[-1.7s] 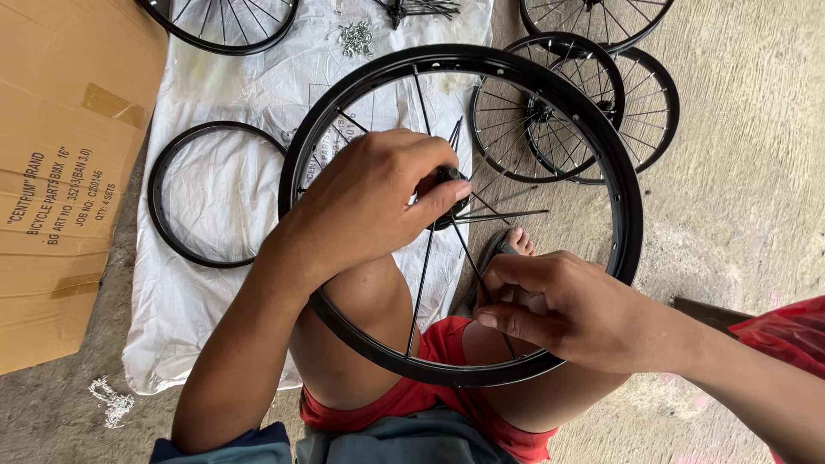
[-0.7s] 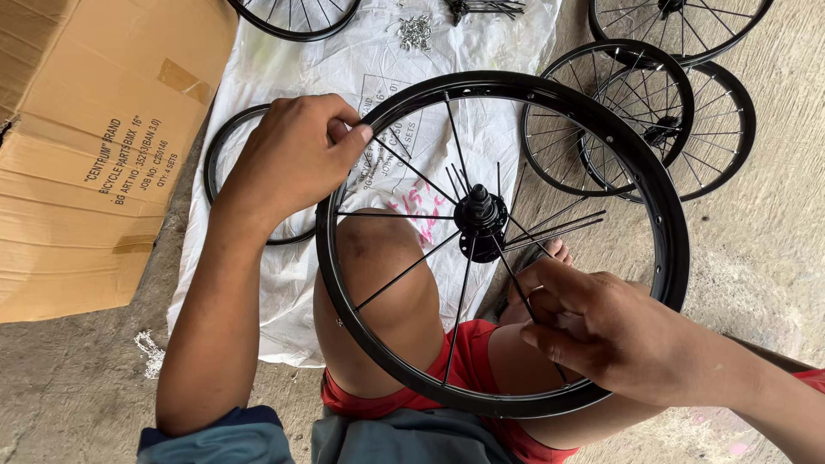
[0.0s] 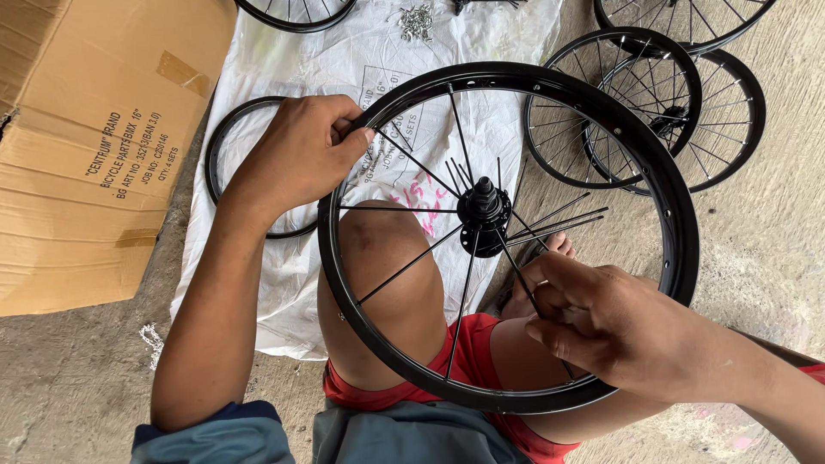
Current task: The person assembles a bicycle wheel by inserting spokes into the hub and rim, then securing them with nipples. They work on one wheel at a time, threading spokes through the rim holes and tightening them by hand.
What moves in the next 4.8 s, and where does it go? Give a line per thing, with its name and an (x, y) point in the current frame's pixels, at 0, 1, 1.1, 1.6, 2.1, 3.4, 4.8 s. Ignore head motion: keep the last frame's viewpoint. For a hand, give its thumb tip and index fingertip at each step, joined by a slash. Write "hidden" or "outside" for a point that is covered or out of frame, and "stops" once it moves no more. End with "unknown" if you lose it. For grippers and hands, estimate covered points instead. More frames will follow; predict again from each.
partly laced black bicycle wheel: (500, 232) (497, 230) (496, 231) (509, 240) (522, 252) (534, 248) (509, 253)
left hand: (368, 137)/(359, 137) (339, 203)/(302, 223) (336, 204)/(297, 226) (349, 205)/(309, 222) (363, 195)/(329, 215) (355, 315)/(391, 267) (488, 444)/(512, 365)
right hand: (541, 336)/(528, 301) (540, 332)/(543, 309) (540, 334)/(543, 312) (544, 330)/(525, 300) (582, 333)/(554, 300) (617, 319)/(589, 295) (555, 350)/(531, 305)

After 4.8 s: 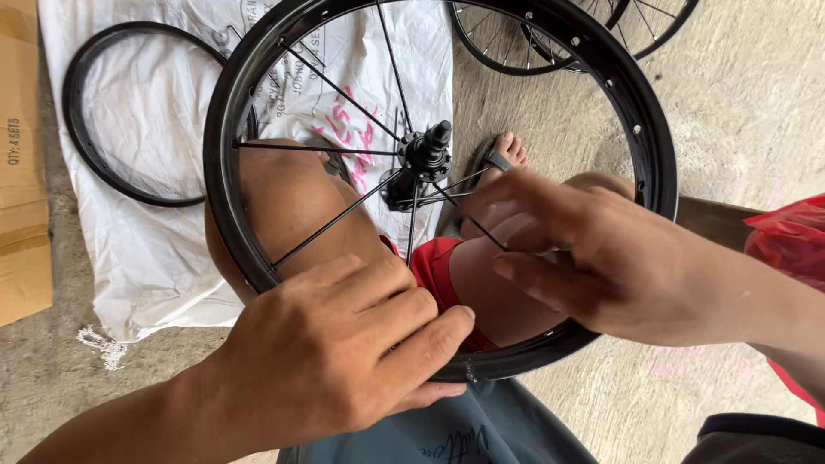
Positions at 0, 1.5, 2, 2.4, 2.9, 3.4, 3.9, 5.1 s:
partly laced black bicycle wheel: (436, 174) (451, 183) (459, 192) (460, 190) (435, 187) (431, 184) (449, 184) (452, 182)
left hand: (444, 393)/(455, 309) (409, 385)/(397, 305) (243, 70)/(237, 57) (266, 82)/(251, 71) (249, 70)/(241, 51) (238, 66)/(216, 70) (225, 105)/(182, 148) (248, 151)/(188, 161)
right hand: (504, 274)/(473, 229) (504, 343)/(529, 325) (524, 348)/(535, 327) (522, 348)/(551, 324) (508, 347)/(540, 322) (500, 343)/(528, 321) (506, 346)/(541, 328) (509, 347)/(534, 330)

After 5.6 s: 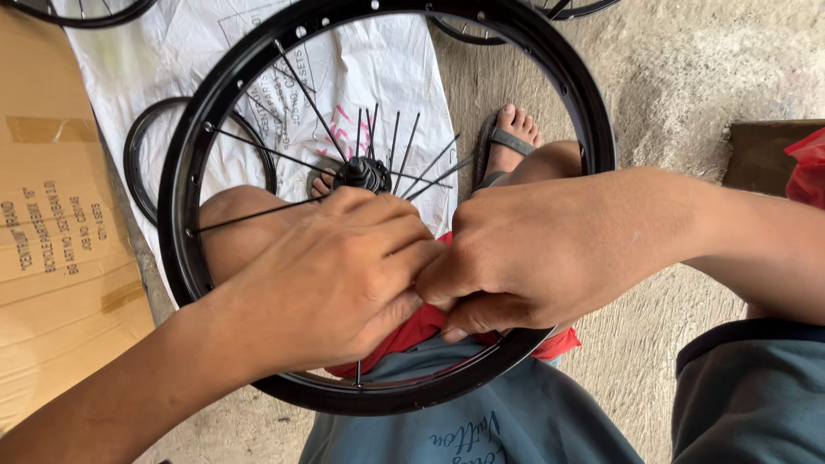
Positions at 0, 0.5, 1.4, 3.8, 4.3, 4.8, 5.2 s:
partly laced black bicycle wheel: (380, 187) (376, 190) (380, 190) (289, 295) (290, 305) (226, 327) (234, 352)
small silver spoke nipple: hidden hidden hidden hidden hidden (399, 67) (426, 351)
left hand: (424, 299)/(431, 264) (452, 313)/(431, 305) (437, 403)/(459, 287) (410, 324)/(389, 342) (411, 304)/(393, 331) (392, 370)/(341, 340) (393, 387)/(324, 375)
right hand: (457, 344)/(492, 313) (522, 307)/(510, 241) (469, 202)/(494, 205) (278, 0)/(287, 1) (317, 27)/(314, 22) (416, 70)/(424, 66) (429, 350)/(437, 344)

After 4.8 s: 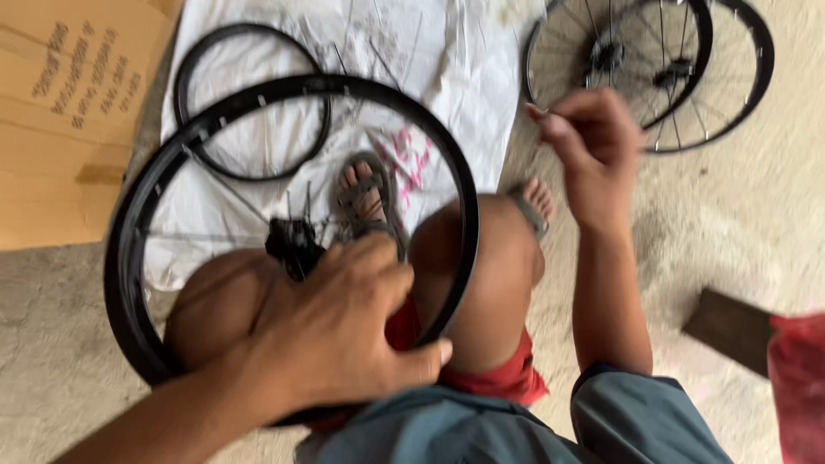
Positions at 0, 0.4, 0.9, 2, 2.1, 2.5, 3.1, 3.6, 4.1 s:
partly laced black bicycle wheel: (294, 247) (315, 271) (316, 278) (306, 254) (308, 250) stops
small silver spoke nipple: (538, 111) (486, 350) hidden hidden hidden hidden hidden hidden hidden
left hand: (438, 356)/(388, 310) (432, 372)/(367, 334) (426, 331)/(402, 321) (455, 340)/(466, 318) (460, 343)/(468, 317) (463, 339)/(473, 314) (469, 340)/(483, 292) (472, 345)/(489, 305) (475, 357)/(475, 341)
right hand: (550, 121)/(558, 122) (488, 350)/(502, 347) (455, 345)/(469, 341) (482, 354)/(502, 341) (485, 355)/(503, 346) (490, 342)/(508, 334) (490, 327)/(511, 327) (487, 332)/(511, 335) (492, 332)/(512, 336)

